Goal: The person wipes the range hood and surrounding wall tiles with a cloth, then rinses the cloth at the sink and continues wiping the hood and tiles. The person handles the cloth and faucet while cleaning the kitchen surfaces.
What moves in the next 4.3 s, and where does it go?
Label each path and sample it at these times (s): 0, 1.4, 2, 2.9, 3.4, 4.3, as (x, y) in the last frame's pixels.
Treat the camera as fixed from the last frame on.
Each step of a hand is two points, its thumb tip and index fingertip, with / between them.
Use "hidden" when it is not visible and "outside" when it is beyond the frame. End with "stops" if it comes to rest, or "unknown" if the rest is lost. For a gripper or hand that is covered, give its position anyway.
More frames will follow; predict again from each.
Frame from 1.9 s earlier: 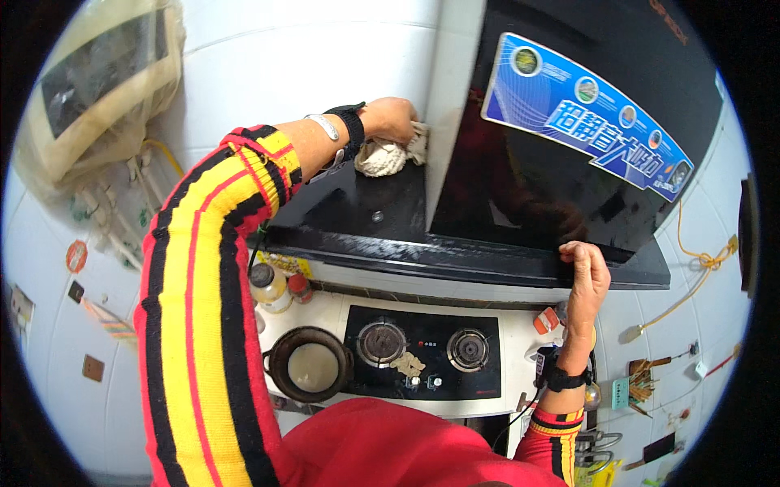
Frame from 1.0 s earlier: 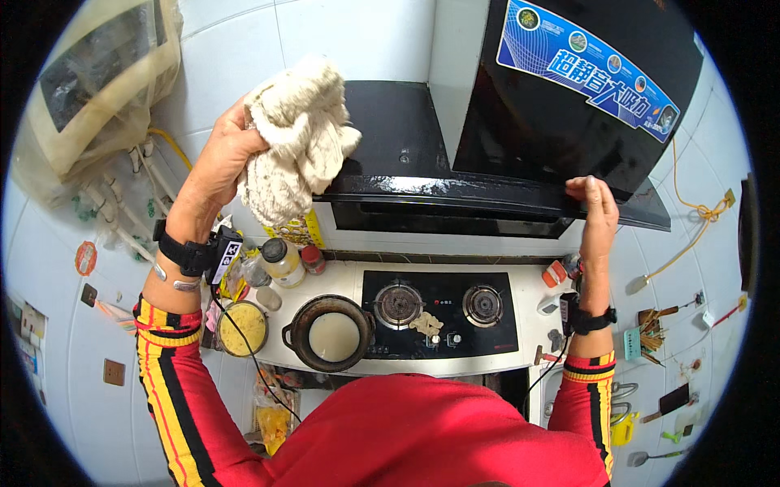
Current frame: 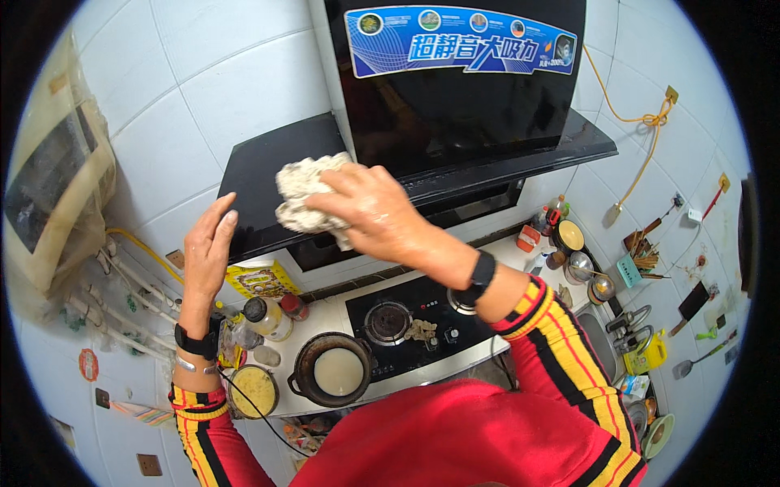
large off-white cleaning cloth: (313, 195) (564, 139) (573, 137) (563, 146) (557, 151) hidden
left hand: (231, 216)/(230, 199) (240, 212)/(239, 205) (239, 215)/(236, 208) (239, 231)/(238, 220) (228, 227)/(228, 219) (236, 224)/(238, 215)
right hand: (343, 220)/(314, 205) (559, 136)/(552, 119) (573, 145)/(561, 121) (531, 114)/(526, 107) (541, 137)/(526, 126) (539, 113)/(536, 103)

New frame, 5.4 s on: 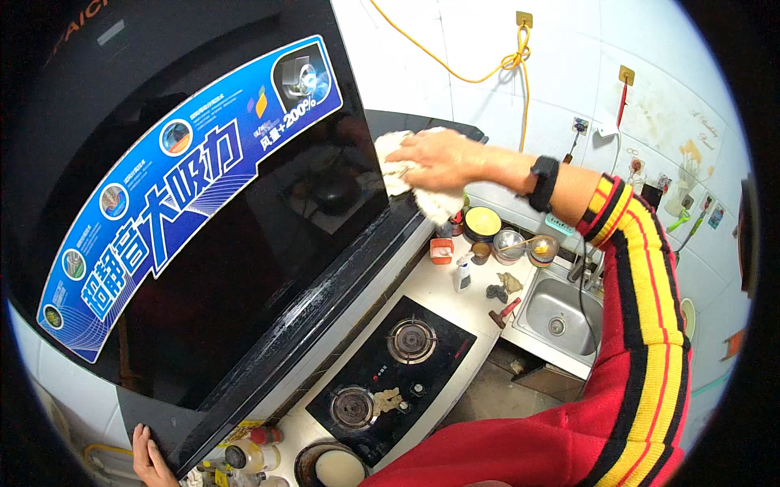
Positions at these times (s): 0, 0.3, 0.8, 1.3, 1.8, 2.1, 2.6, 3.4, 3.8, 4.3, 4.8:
large off-white cleaning cloth: (420, 174) (421, 178) (452, 138) (419, 192) (431, 196) (408, 239) (461, 159) hidden hidden (433, 196) (358, 301)
right hand: (408, 179)/(391, 161) (408, 184)/(386, 164) (450, 133)/(443, 115) (417, 211)/(405, 181) (435, 205)/(425, 177) (405, 264)/(392, 232) (454, 147)/(442, 130) (358, 143)/(350, 136) (372, 140)/(362, 133) (417, 173)/(406, 144) (361, 301)/(345, 262)

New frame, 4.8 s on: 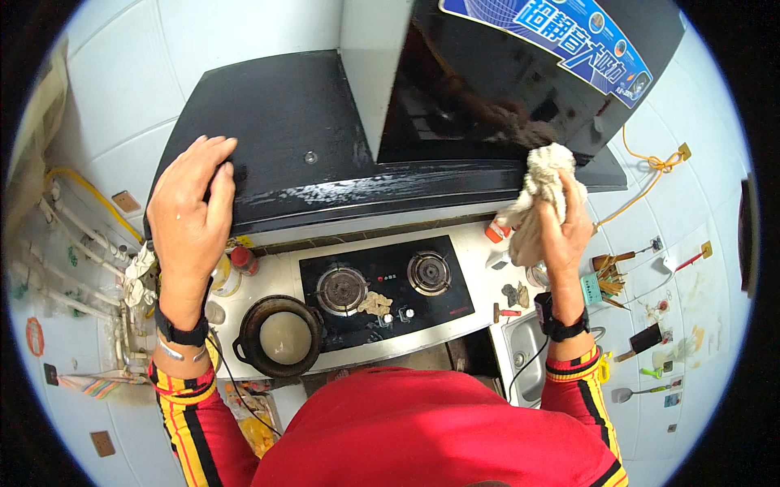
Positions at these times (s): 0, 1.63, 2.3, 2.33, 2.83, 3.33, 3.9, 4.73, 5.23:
large off-white cleaning cloth: (541, 201) (262, 332) (270, 329) (271, 329) (293, 316) (331, 314) (416, 308) outside (662, 26)
left hand: (222, 167)/(229, 144) (250, 343)/(247, 313) (272, 326)/(279, 307) (272, 324)/(278, 306) (282, 311)/(289, 293) (317, 314)/(324, 283) (407, 340)/(405, 287) (183, 162)/(160, 124) (181, 149)/(161, 122)
right hand: (544, 203)/(557, 172) (258, 313)/(253, 290) (262, 322)/(253, 301) (263, 325)/(254, 300) (291, 322)/(271, 278) (348, 309)/(339, 260) (409, 308)/(411, 270) outside unknown

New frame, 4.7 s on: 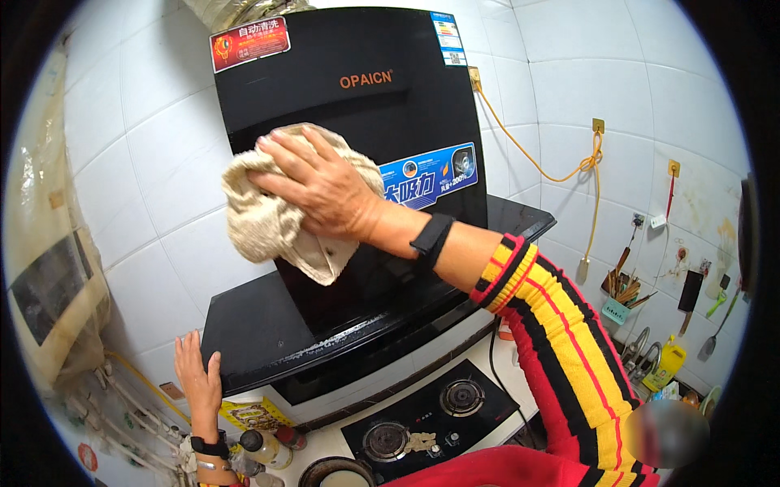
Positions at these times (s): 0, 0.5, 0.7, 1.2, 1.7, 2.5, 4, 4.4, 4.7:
large off-white cleaning cloth: (296, 201) (462, 80) (444, 73) (270, 205) (467, 225) (295, 362) (299, 379) (256, 389) (248, 398)
right hand: (278, 203)/(256, 172) (463, 64)/(459, 48) (445, 49)/(438, 37) (259, 203)/(233, 179) (464, 224)/(461, 196) (298, 369)/(287, 358) (284, 384)/(280, 367) (229, 399)/(222, 385) (214, 405)/(206, 397)

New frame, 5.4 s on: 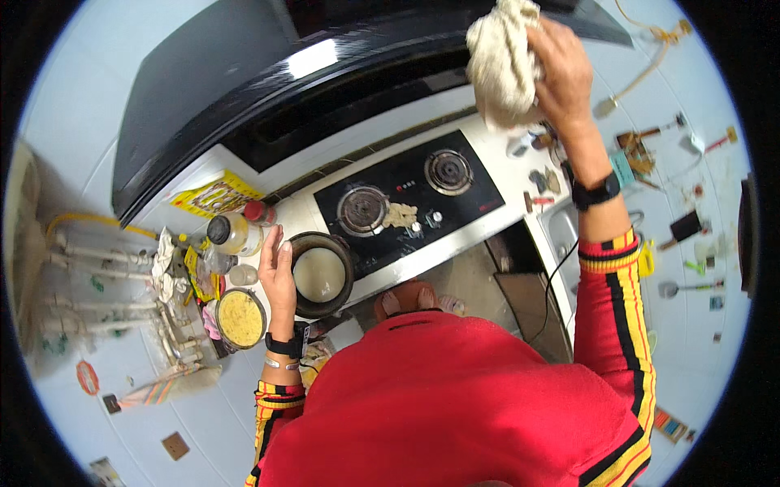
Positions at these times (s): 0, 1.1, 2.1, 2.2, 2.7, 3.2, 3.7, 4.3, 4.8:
large off-white cleaning cloth: (506, 67) (452, 203) stops
left hand: (285, 245)/(275, 228) (379, 251)/(366, 247) (383, 249)/(369, 240) (383, 249)/(368, 240) (383, 249)/(369, 239) (385, 249)/(370, 239) (386, 250)/(374, 239) (380, 253)/(370, 244) (383, 257)/(371, 250)
right hand: (521, 51)/(521, 24) (493, 225)/(500, 217) (550, 246)/(556, 250) (549, 246)/(556, 250) (549, 246)/(554, 252) (549, 248)/(555, 253) (550, 251)/(556, 253) (548, 245)/(550, 252) (546, 243)/(549, 248)

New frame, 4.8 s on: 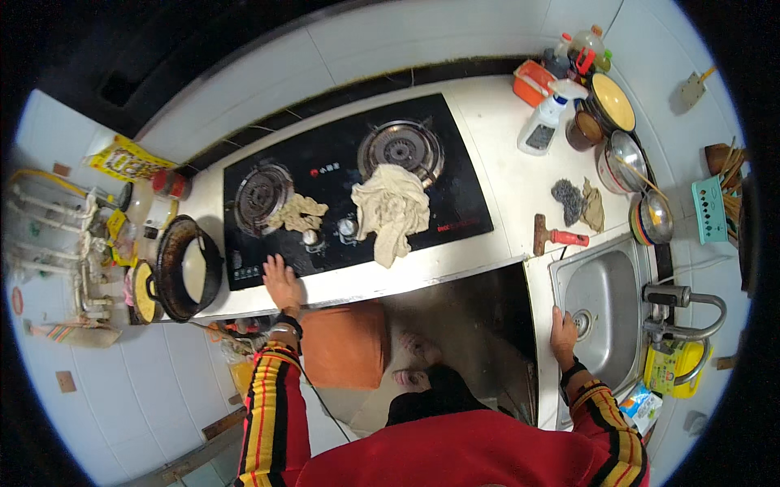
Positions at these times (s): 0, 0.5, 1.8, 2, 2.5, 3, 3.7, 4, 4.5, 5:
large off-white cleaning cloth: (390, 208) (390, 208) (390, 208) (390, 208) (390, 208) (390, 208) (386, 202) (392, 208) (489, 222) (597, 302)
left hand: (288, 268)/(278, 255) (320, 292)/(307, 277) (314, 381)/(309, 375) (324, 373)/(318, 364) (367, 321)/(361, 315) (373, 241)/(355, 226) (395, 217)/(375, 196) (389, 205)/(389, 193) (485, 197)/(494, 198) (600, 287)/(596, 286)
right hand: (558, 310)/(561, 317) (552, 304)/(558, 312) (551, 293)/(557, 299) (550, 294)/(556, 300) (548, 304)/(552, 310) (547, 306)/(553, 307) (543, 308)/(546, 312) (544, 307)/(548, 311) (534, 277)/(549, 252) (604, 304)/(598, 291)

